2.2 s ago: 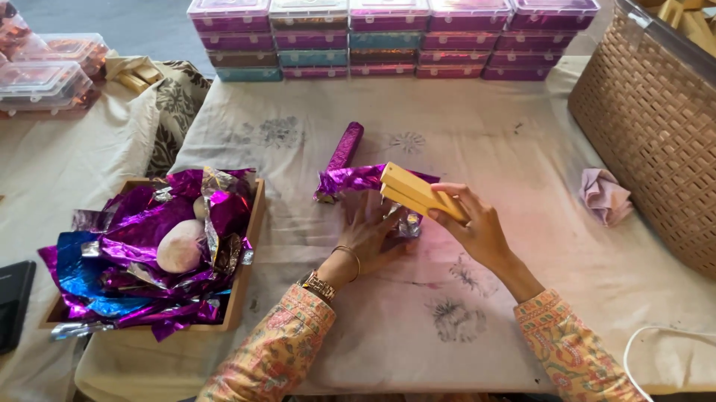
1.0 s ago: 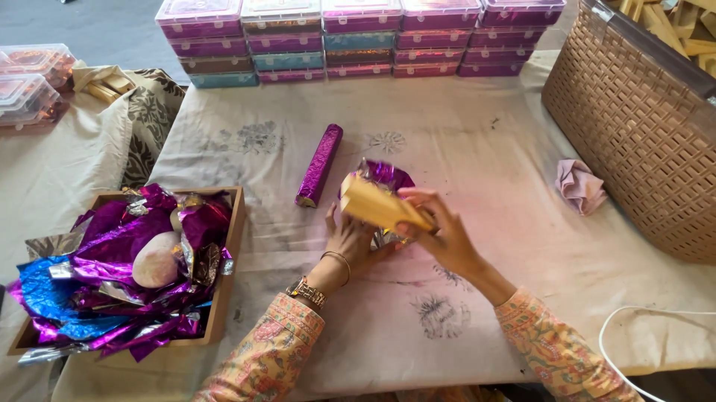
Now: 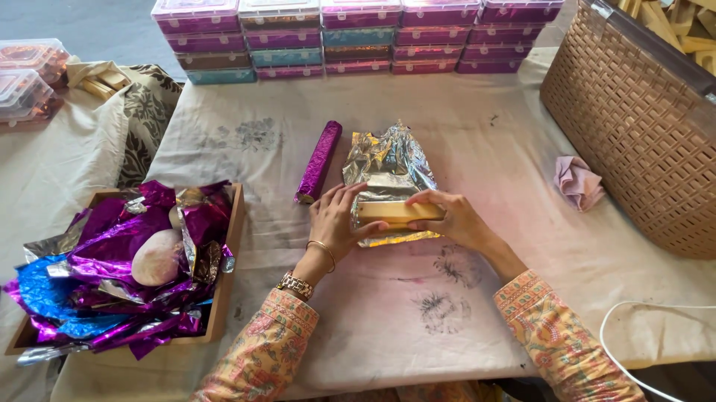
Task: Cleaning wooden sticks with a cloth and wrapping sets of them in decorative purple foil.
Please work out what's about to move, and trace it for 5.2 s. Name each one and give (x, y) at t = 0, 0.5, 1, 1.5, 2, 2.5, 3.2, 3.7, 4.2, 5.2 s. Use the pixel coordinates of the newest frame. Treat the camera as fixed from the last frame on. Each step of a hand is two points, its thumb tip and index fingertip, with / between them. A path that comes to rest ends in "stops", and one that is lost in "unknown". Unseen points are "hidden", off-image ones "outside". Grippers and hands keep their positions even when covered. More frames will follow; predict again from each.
purple foil sheet: (388, 179) (388, 179) (388, 179) (388, 179) (388, 179) (386, 177) (387, 177) (388, 186) (392, 195) (393, 196)
left hand: (387, 232)/(362, 184) (385, 231)/(374, 192) (379, 220)/(365, 206) (378, 226)/(367, 201) (394, 249)/(390, 225) (386, 230)/(383, 222) (371, 216)/(371, 210) (371, 213)/(369, 211) (370, 214)/(362, 208) (394, 227)/(387, 203)
right hand: (411, 224)/(412, 201) (417, 230)/(413, 201) (416, 218)/(419, 200) (417, 221)/(419, 190) (417, 220)/(420, 194) (414, 236)/(417, 185) (425, 212)/(423, 196) (425, 209)/(426, 201) (425, 208)/(428, 208) (417, 205)/(426, 183)

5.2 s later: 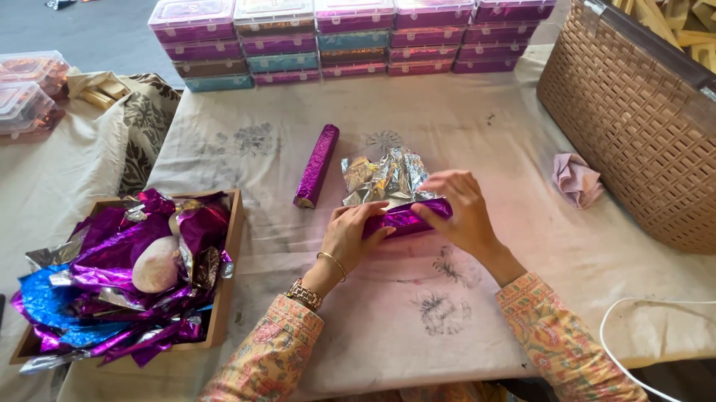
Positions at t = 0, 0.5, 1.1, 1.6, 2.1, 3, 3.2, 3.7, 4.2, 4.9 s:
purple foil sheet: (390, 197) (391, 196) (394, 195) (400, 208) (400, 208) (397, 201) (395, 200) (398, 207) (397, 209) (398, 214)
left hand: (392, 228)/(385, 203) (391, 228)/(383, 203) (391, 226)/(383, 213) (382, 238)/(383, 204) (373, 235)/(375, 208) (378, 228)/(367, 205) (380, 224)/(365, 204) (359, 214)/(356, 203) (361, 209)/(342, 186) (354, 213)/(366, 201)
right hand: (414, 205)/(422, 183) (409, 229)/(414, 207) (423, 228)/(414, 207) (420, 220)/(415, 200) (415, 228)/(415, 198) (422, 227)/(421, 200) (422, 228)/(422, 200) (421, 229)/(421, 199) (421, 227)/(423, 199) (418, 217)/(422, 169)

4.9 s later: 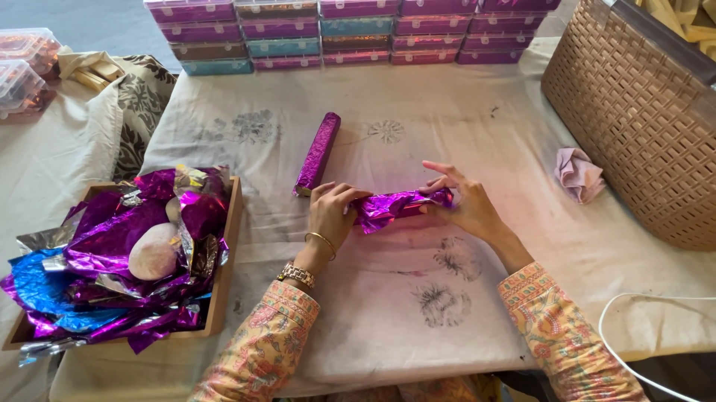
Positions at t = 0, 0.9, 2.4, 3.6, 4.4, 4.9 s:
left hand: (356, 204)/(368, 192) (358, 208)/(362, 201) (363, 209)/(368, 204) (381, 217)/(370, 206) (380, 219)/(373, 201) (381, 225)/(376, 199)
right hand: (421, 209)/(425, 160) (426, 198)/(424, 189) (433, 193)/(429, 188) (425, 205)/(422, 195) (430, 203)/(421, 189) (429, 198)/(426, 187)

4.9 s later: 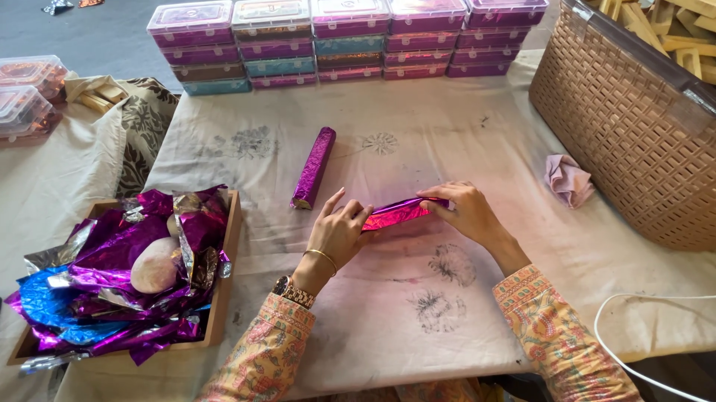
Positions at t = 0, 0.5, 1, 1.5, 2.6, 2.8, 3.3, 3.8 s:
purple foil sheet: (397, 213) (360, 183) (341, 175) (327, 170) stops
pale pink cloth: (568, 180) (568, 180) (568, 180) (568, 180) (565, 166) (561, 169) (410, 248) (413, 252)
left hand: (377, 232)/(371, 207) (351, 208)/(340, 187) (335, 199)/(321, 181) (327, 191)/(309, 179) (402, 245)/(392, 245) (400, 241)/(390, 241) (395, 255)/(401, 212) (388, 253)/(399, 233)
right hand: (423, 205)/(420, 194) (425, 198)/(423, 184) (421, 204)/(417, 192) (420, 208)/(414, 195) (533, 179)/(549, 161) (529, 169)/(550, 168) (414, 223)/(402, 225) unknown

